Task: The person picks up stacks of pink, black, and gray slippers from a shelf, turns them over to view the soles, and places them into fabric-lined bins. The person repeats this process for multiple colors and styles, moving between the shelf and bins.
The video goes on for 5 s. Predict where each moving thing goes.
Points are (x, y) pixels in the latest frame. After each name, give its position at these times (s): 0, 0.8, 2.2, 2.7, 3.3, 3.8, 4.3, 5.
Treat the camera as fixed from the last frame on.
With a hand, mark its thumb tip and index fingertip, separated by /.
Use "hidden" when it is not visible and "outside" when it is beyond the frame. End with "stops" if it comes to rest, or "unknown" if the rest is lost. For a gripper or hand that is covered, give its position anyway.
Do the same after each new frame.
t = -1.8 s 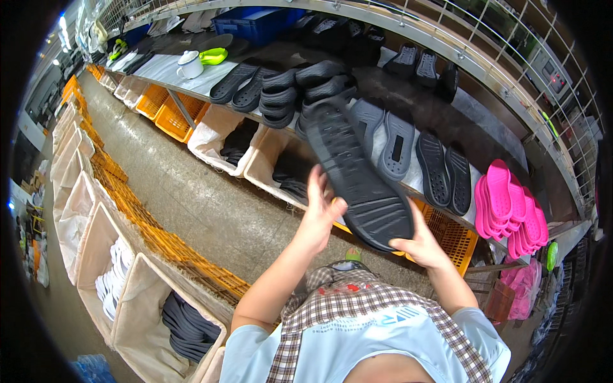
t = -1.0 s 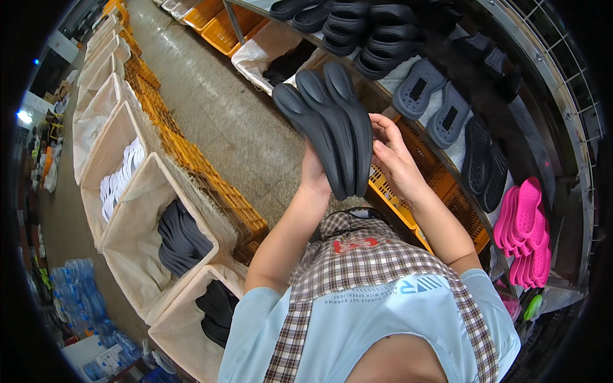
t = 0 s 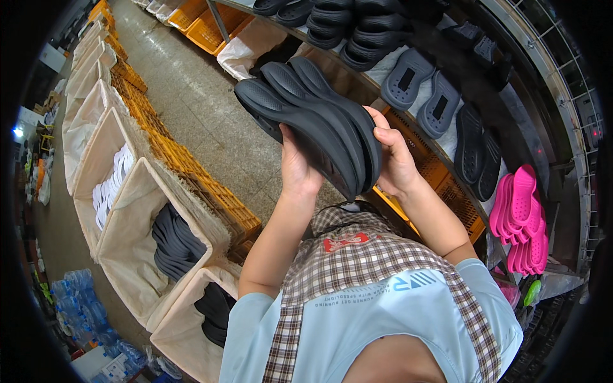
stack of black slipper soles: (318, 124) (316, 119) (330, 128) (319, 136) (319, 138) (314, 135) (309, 138) (293, 149)
left hand: (281, 123)/(310, 108) (302, 136)/(301, 112) (314, 143)/(311, 119) (289, 137)/(288, 120) (288, 137)/(291, 120) (293, 142)/(282, 118) (299, 155)/(273, 122) (284, 142)/(295, 129)
right hand: (377, 124)/(354, 107) (367, 128)/(352, 108) (345, 150)/(358, 97) (359, 138)/(352, 119) (358, 141)/(352, 110) (370, 137)/(351, 118) (356, 178)/(353, 133) (346, 175)/(343, 128)

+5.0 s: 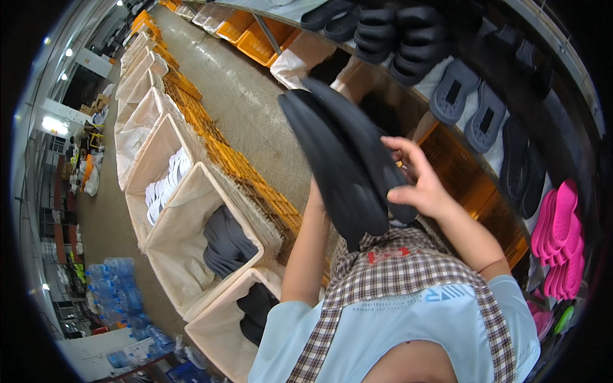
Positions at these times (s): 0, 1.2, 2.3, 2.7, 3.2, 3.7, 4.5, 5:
stack of black slipper soles: (347, 163) (352, 163) (401, 152) (543, 183) (550, 180) (549, 177) (544, 176) (544, 176)
left hand: (338, 156)/(348, 143) (314, 162)/(341, 132) (404, 152)/(388, 127) (532, 186)/(527, 163) (546, 170)/(536, 170) (501, 176)/(509, 170) (440, 150)/(441, 134) (395, 170)/(392, 155)
right hand: (395, 190)/(393, 145) (425, 155)/(403, 152) (425, 178)/(437, 134) (558, 197)/(546, 179) (564, 183)/(553, 179) (558, 188)/(561, 177) (543, 91)/(543, 97) (556, 96)/(554, 97)

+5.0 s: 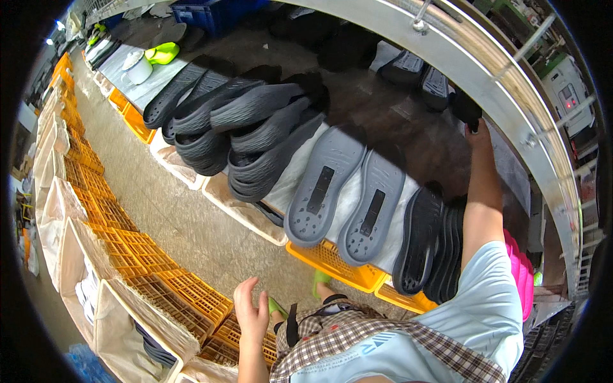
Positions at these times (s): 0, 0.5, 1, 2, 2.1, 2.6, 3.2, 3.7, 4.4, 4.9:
stack of black slipper soles: (465, 107) (488, 174) (246, 314) (213, 322) (214, 322) (205, 325) (193, 338) (192, 326) (195, 321) (201, 338)
left hand: (263, 294)/(256, 281) (274, 315)/(269, 293) (238, 321)/(233, 279) (193, 307)/(218, 288) (193, 306)/(219, 288) (186, 315)/(207, 292) (188, 340)/(197, 312) (209, 334)/(204, 303) (219, 341)/(208, 312) (184, 338)/(191, 313)
right hand: (477, 114)/(475, 115) (516, 183)/(504, 178) (334, 348)/(349, 294) (229, 334)/(233, 313) (228, 332)/(233, 312) (230, 341)/(220, 305) (233, 374)/(218, 313) (239, 368)/(230, 309) (245, 357)/(235, 305) (249, 329)/(235, 318)

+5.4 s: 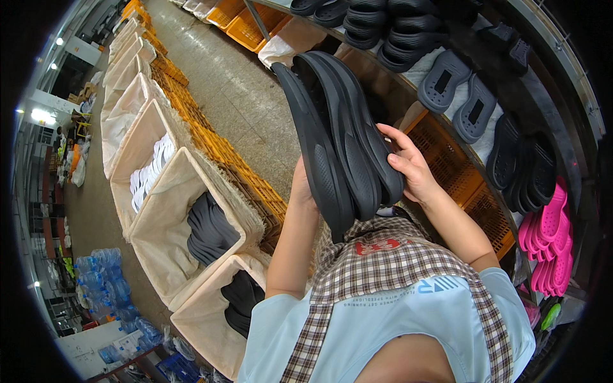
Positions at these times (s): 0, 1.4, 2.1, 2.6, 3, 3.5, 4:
stack of black slipper soles: (340, 139) (344, 135) (338, 137) (345, 129) (415, 129) (536, 150) (537, 147)
left hand: (323, 144)/(339, 137) (298, 148)/(320, 121) (311, 137)/(327, 119) (305, 137)/(318, 113) (375, 132)/(366, 108) (500, 132)/(496, 120) (513, 124)/(499, 126)
right hand: (390, 155)/(377, 125) (433, 131)/(395, 129) (406, 146)/(376, 137) (422, 141)/(392, 133) (437, 162)/(414, 141) (507, 198)/(501, 173) (506, 192)/(500, 184)

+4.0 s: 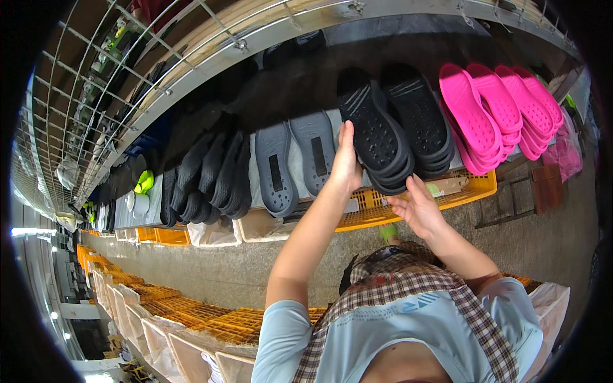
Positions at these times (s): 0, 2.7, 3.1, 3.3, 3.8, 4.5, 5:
stack of black slipper soles: (375, 132) hidden (368, 159) stops
stack of gray slipper soles: (310, 41) (324, 189) (218, 271) (202, 286) (208, 294) (207, 287) (209, 286)
left hand: (348, 122)/(351, 125) (268, 294)/(262, 278) (202, 287)/(212, 266) (187, 295)/(192, 275) (195, 296)/(196, 279) (199, 296)/(204, 277) (192, 299)/(192, 282)
right hand: (410, 178)/(401, 172) (429, 224)/(403, 193) (261, 292)/(232, 267) (254, 319)/(213, 299) (253, 337)/(203, 293) (213, 317)/(203, 283) (225, 298)/(199, 277)

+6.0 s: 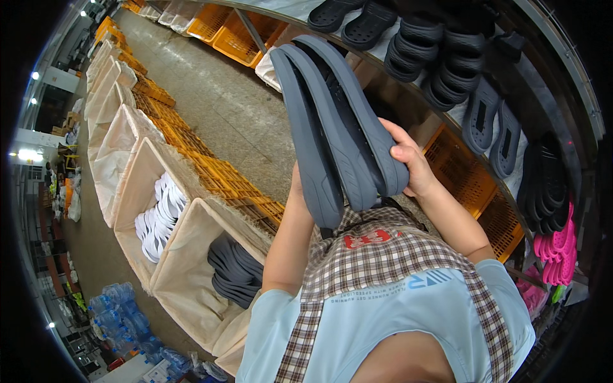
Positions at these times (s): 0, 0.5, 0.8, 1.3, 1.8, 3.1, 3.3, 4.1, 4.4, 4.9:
stack of gray slipper soles: (337, 129) (332, 134) (325, 136) (345, 124) (534, 146) (518, 149) stops
stack of gray slipper soles: (509, 44) (509, 44) (509, 44) (509, 44) (509, 44) (509, 44) (515, 53) (545, 106) (556, 138) (395, 115)
left hand: (320, 135)/(343, 128) (319, 140)/(344, 133) (323, 142)/(345, 129) (350, 157)/(311, 109) (426, 194)/(436, 163) (460, 159)/(470, 149) (420, 150)/(427, 139) (399, 150)/(402, 138) (391, 170)/(394, 158) (378, 163)/(356, 118)
right hand: (393, 148)/(368, 121) (384, 166)/(364, 131) (379, 185)/(359, 142) (362, 197)/(394, 131) (542, 159)/(532, 148) (527, 86)/(532, 81) (514, 59)/(517, 64) (541, 88)/(539, 86) (580, 167)/(574, 148) (468, 164)/(469, 112)

